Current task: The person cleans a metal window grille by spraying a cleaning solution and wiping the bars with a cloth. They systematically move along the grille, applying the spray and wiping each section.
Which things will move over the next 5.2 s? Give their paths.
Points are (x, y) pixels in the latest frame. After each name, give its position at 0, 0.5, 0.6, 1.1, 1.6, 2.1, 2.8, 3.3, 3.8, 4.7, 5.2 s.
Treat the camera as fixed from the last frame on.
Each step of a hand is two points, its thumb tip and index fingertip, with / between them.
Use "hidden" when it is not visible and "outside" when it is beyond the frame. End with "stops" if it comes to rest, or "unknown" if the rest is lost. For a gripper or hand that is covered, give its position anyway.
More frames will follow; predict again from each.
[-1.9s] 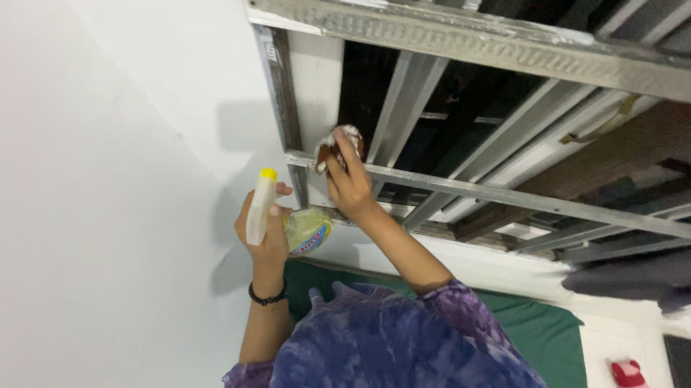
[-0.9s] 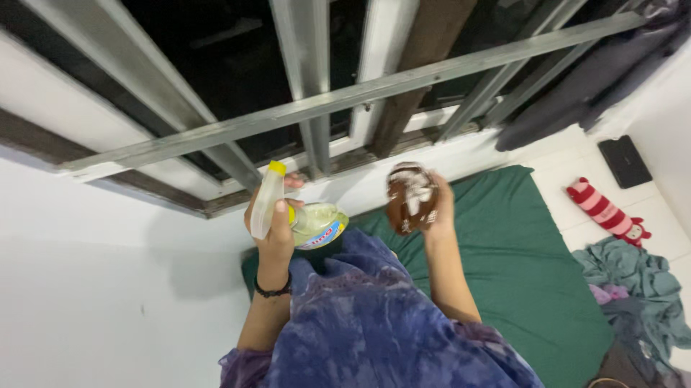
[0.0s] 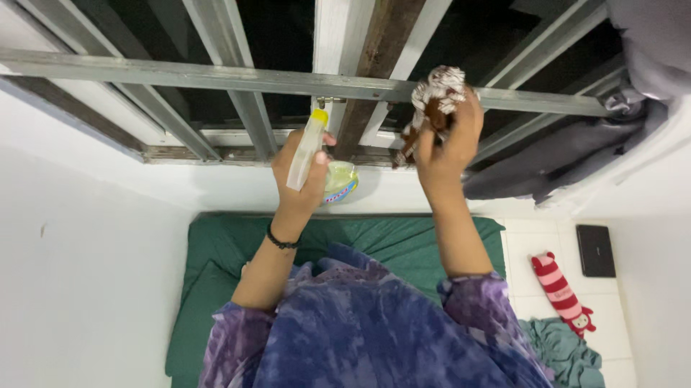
spray bottle with yellow nozzle: (334, 178) (292, 196) (289, 191) (276, 171) (271, 180) (257, 177) (250, 179) (233, 184) (233, 169) (195, 167) (162, 178)
brown and white patterned cloth: (436, 106) (396, 88) (387, 93) (371, 89) (318, 86) (370, 87) (365, 87) (321, 72) (377, 79) (332, 72) (291, 64)
left hand: (321, 152)/(322, 133) (270, 180)/(273, 161) (266, 173)/(270, 155) (252, 153)/(259, 131) (249, 159)/(257, 141) (231, 152)/(243, 133) (222, 152)/(235, 132) (202, 159)/(215, 138) (208, 142)/(221, 121) (167, 139)/(184, 121) (129, 149)/(148, 132)
right hand: (429, 118)/(451, 97) (368, 91)/(364, 74) (359, 101)/(357, 83) (360, 107)/(360, 90) (302, 104)/(297, 86) (359, 106)/(358, 86) (358, 111)/(360, 85) (312, 109)/(307, 79) (359, 104)/(372, 77) (315, 95)/(326, 74) (284, 93)/(283, 69)

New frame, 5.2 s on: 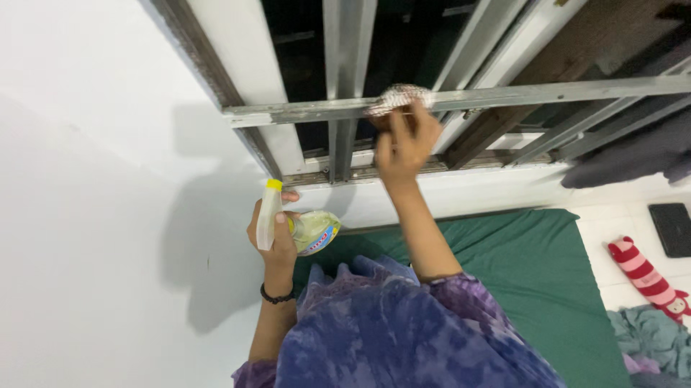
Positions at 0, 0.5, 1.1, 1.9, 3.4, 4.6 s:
spray bottle with yellow nozzle: (303, 230) (308, 232) (297, 234) (283, 241) (345, 219) (385, 209)
brown and white patterned cloth: (397, 106) (362, 105) (365, 109) (332, 115) (386, 118) (489, 110)
left hand: (278, 210)/(284, 191) (284, 212)/(290, 194) (273, 218)/(276, 198) (256, 226)/(260, 205) (324, 200)/(328, 180) (367, 189)/(365, 168)
right hand: (390, 133)/(392, 111) (353, 137)/(353, 111) (355, 135)/(357, 109) (327, 139)/(324, 118) (381, 138)/(384, 125) (476, 122)/(487, 106)

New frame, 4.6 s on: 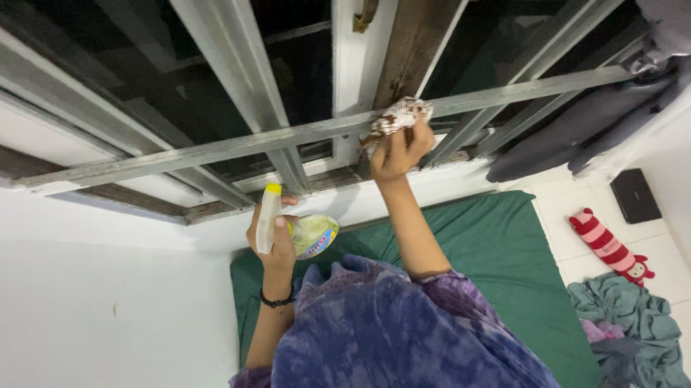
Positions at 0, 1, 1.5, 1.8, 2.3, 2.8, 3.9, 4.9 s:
spray bottle with yellow nozzle: (303, 233) (303, 231) (300, 231) (305, 234) (320, 231) (331, 233) (326, 237) (316, 237)
brown and white patterned cloth: (397, 120) (435, 109) (359, 115) (458, 90) (422, 87) (489, 78) (467, 70) (455, 83)
left hand: (279, 216)/(280, 191) (280, 212)/(279, 191) (275, 211)/(279, 193) (283, 212)/(287, 196) (301, 209)/(305, 193) (312, 211)/(315, 196) (305, 217)/(307, 203) (294, 216)/(298, 202)
right hand: (389, 131)/(394, 115) (418, 122)/(424, 101) (357, 132)/(353, 116) (435, 111)/(445, 89) (412, 114)/(418, 90) (470, 99)/(494, 74) (442, 96)/(465, 70) (425, 108)/(441, 84)

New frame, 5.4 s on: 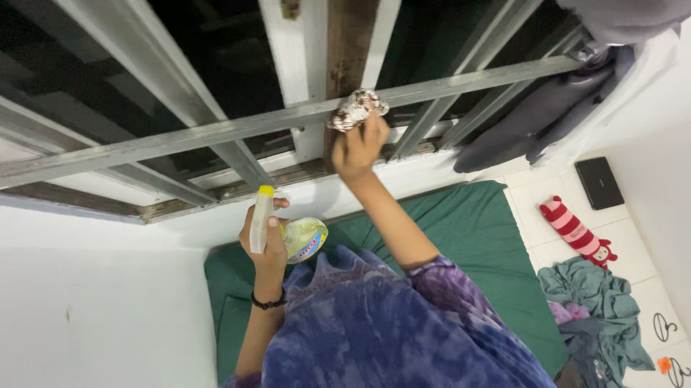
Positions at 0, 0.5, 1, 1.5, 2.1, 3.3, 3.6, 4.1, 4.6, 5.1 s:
spray bottle with yellow nozzle: (294, 235) (297, 238) (276, 247) (245, 258) (210, 280) (192, 288) (203, 281) (242, 272) (267, 254) (293, 244)
brown and white patterned cloth: (357, 112) (385, 108) (376, 109) (274, 121) (218, 168) (200, 131) (221, 126) (330, 123) (352, 105) (358, 103)
left hand: (271, 215)/(275, 198) (274, 217)/(278, 201) (250, 229)/(254, 212) (216, 242)/(221, 223) (177, 266)/(184, 246) (158, 273)/(164, 254) (171, 267)/(174, 246) (211, 255)/(216, 238) (238, 236)/(241, 219) (273, 226)/(273, 207)
right hand: (347, 133)/(347, 114) (365, 131)/(376, 111) (361, 130)/(386, 109) (263, 146)/(268, 123) (239, 164)/(242, 143) (157, 147)/(140, 130) (214, 135)/(196, 112) (342, 114)/(343, 87) (349, 109)/(347, 82) (349, 110)/(349, 83)

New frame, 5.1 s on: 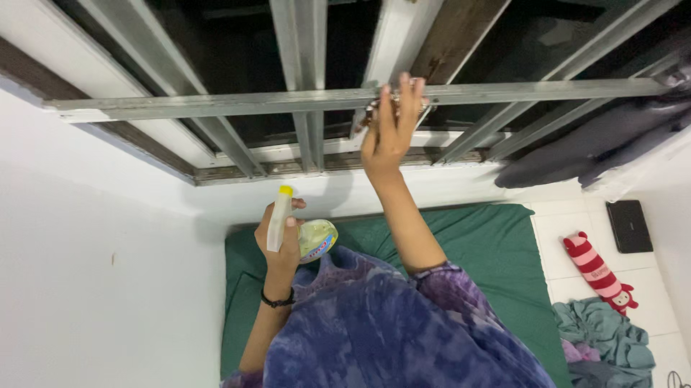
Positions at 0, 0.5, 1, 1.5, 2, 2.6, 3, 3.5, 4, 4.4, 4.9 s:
spray bottle with yellow nozzle: (308, 236) (314, 232) (318, 233) (326, 232) (331, 231) (339, 226) (340, 225) (339, 220) (334, 217) (331, 213) (325, 208)
brown and white patterned cloth: (391, 107) (454, 96) (416, 97) (494, 89) (495, 88) (499, 93) (471, 107) (454, 114) (452, 105) (418, 139) (439, 117)
left hand: (292, 215)/(293, 197) (295, 210)/(299, 195) (300, 211)/(302, 197) (308, 210)/(311, 195) (313, 207)/(315, 192) (325, 204)/(327, 190) (325, 201)/(328, 189) (325, 195)/(328, 183) (320, 191)/(324, 179) (318, 186)/(322, 171) (314, 179)/(319, 171)
right hand: (381, 112)/(385, 86) (449, 103)/(457, 78) (408, 95)/(426, 73) (494, 93)/(522, 69) (499, 85)/(532, 65) (486, 88)/(537, 83) (457, 104)/(498, 101) (445, 117)/(482, 109) (443, 108)/(480, 98) (415, 143)/(444, 137) (429, 126)/(464, 111)

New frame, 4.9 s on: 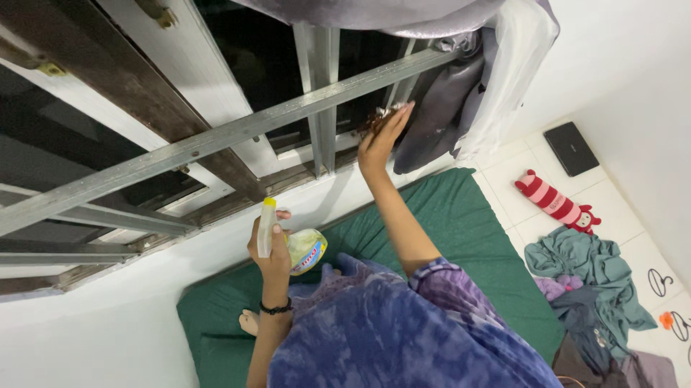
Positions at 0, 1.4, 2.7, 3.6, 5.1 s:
spray bottle with yellow nozzle: (297, 247) (311, 253) (315, 256) (322, 258) (317, 261)
brown and white patterned cloth: (383, 117) (374, 150) (385, 101) (373, 171) (396, 124)
left hand: (276, 222)/(280, 211) (291, 230)/(292, 216) (297, 232)/(297, 219) (305, 233)/(306, 221) (300, 238)/(300, 225)
right hand: (378, 129)/(406, 107) (378, 154)/(389, 134) (390, 103)/(403, 79) (377, 164)/(381, 154) (394, 139)/(399, 117)

